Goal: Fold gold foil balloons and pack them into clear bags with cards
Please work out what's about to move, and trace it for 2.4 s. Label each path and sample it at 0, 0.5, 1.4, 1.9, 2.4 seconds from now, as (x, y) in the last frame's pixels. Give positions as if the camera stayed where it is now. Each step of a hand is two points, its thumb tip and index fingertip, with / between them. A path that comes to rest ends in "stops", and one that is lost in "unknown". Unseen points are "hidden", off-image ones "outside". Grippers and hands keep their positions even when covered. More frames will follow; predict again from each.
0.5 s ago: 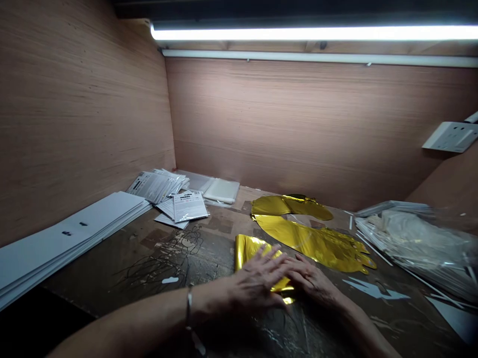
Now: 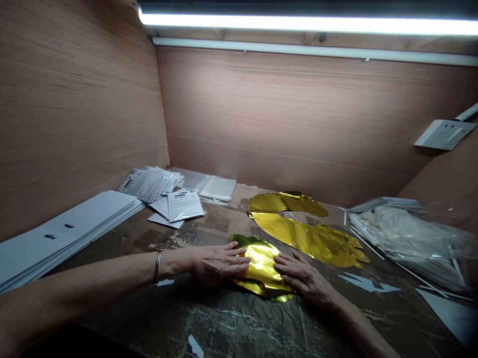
gold foil balloon: (261, 267) (281, 247) (248, 274) (253, 256) (250, 256)
left hand: (226, 280)/(253, 270) (248, 242)/(260, 242) (230, 335)/(254, 286) (240, 274)/(256, 261) (252, 293)/(261, 280)

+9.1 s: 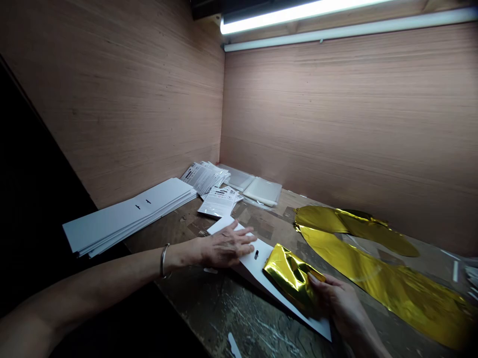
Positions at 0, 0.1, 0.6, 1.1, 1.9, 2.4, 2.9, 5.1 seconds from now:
printed folding header card: (267, 273) (270, 273) (286, 289) (299, 290) (289, 283) (323, 282) (319, 268) (360, 248)
left hand: (240, 254)/(251, 249) (239, 238)/(251, 227) (277, 284)/(268, 242) outside/(300, 283) (275, 249)/(269, 244) (323, 281)/(346, 277) (310, 266)/(308, 235) (282, 211)/(283, 213)
right hand: (306, 275)/(312, 283) (305, 275)/(311, 283) (302, 279)/(304, 283) (330, 264)/(326, 250) unknown

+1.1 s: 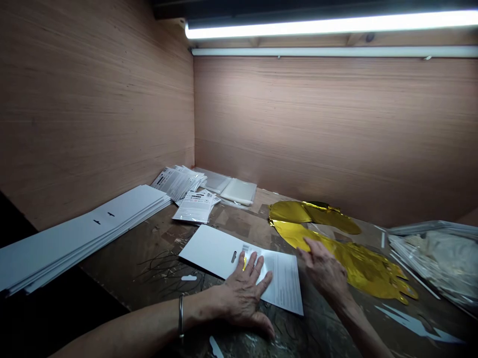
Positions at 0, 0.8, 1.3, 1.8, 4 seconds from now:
printed folding header card: (272, 278) (264, 274) (290, 267) (286, 255) (318, 233)
left hand: (274, 339)/(274, 272) (251, 245)/(245, 241) (288, 265)/(305, 258) (278, 255)/(276, 228) (256, 209)/(257, 211)

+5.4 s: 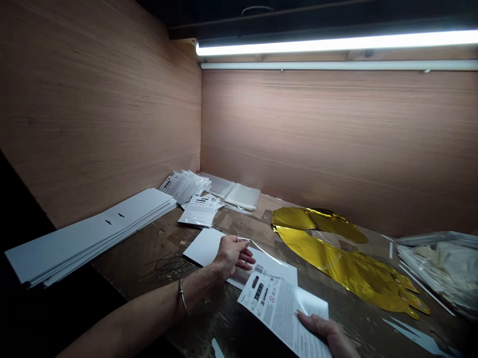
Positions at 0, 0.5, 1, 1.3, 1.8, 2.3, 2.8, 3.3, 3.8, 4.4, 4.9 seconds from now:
printed folding header card: hidden hidden (289, 295) (287, 291) (290, 275) (277, 272) (278, 272) (275, 272) (278, 254) (277, 258) (273, 264)
clear plastic bag: (267, 266) (264, 277) (274, 278) (278, 276) (284, 267) (273, 263) (274, 263) (272, 264) (278, 254) (277, 260) (273, 267)
left hand: (249, 241)/(247, 246) (246, 240)/(244, 247) (244, 245)/(242, 252) (248, 246)/(245, 254) (268, 255)/(268, 252) (262, 241)/(261, 238) (264, 234)/(263, 231) (263, 234)/(264, 232) (275, 257)/(276, 251) (272, 258)/(274, 252) (271, 268)/(275, 269)

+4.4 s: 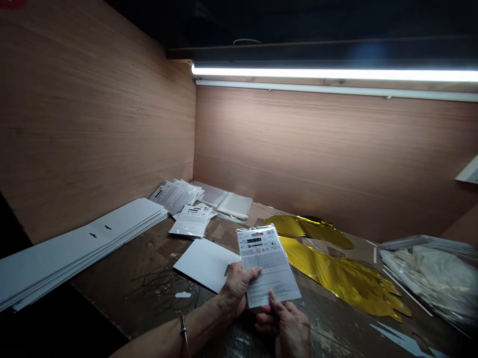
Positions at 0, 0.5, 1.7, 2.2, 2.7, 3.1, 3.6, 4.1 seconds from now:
printed folding header card: (267, 266) (264, 273) hidden (261, 277) (262, 272) (275, 265) (280, 269) hidden
clear plastic bag: (267, 268) (264, 276) hidden (256, 281) (259, 276) (273, 267) (277, 271) hidden
left hand: (262, 267)/(264, 260) (262, 277)/(266, 278) unknown
right hand: (268, 288)/(269, 304) (265, 304)/(253, 291) (432, 320)/(429, 317) unknown

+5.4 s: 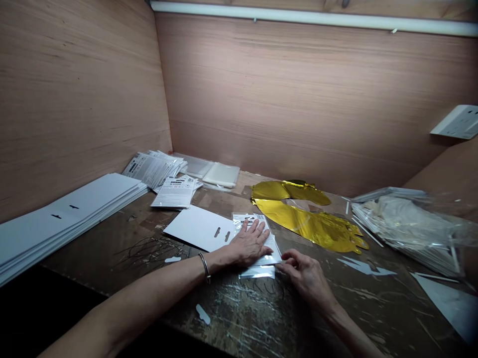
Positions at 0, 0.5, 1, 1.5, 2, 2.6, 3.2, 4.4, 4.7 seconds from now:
right hand: (281, 263)/(281, 263) (282, 268)/(279, 274) (293, 269)/(290, 275) (279, 269)/(276, 273) (277, 270)/(274, 274) (277, 275)/(271, 282) (272, 277)/(270, 285) (269, 280)/(264, 291) (284, 277)/(278, 273)

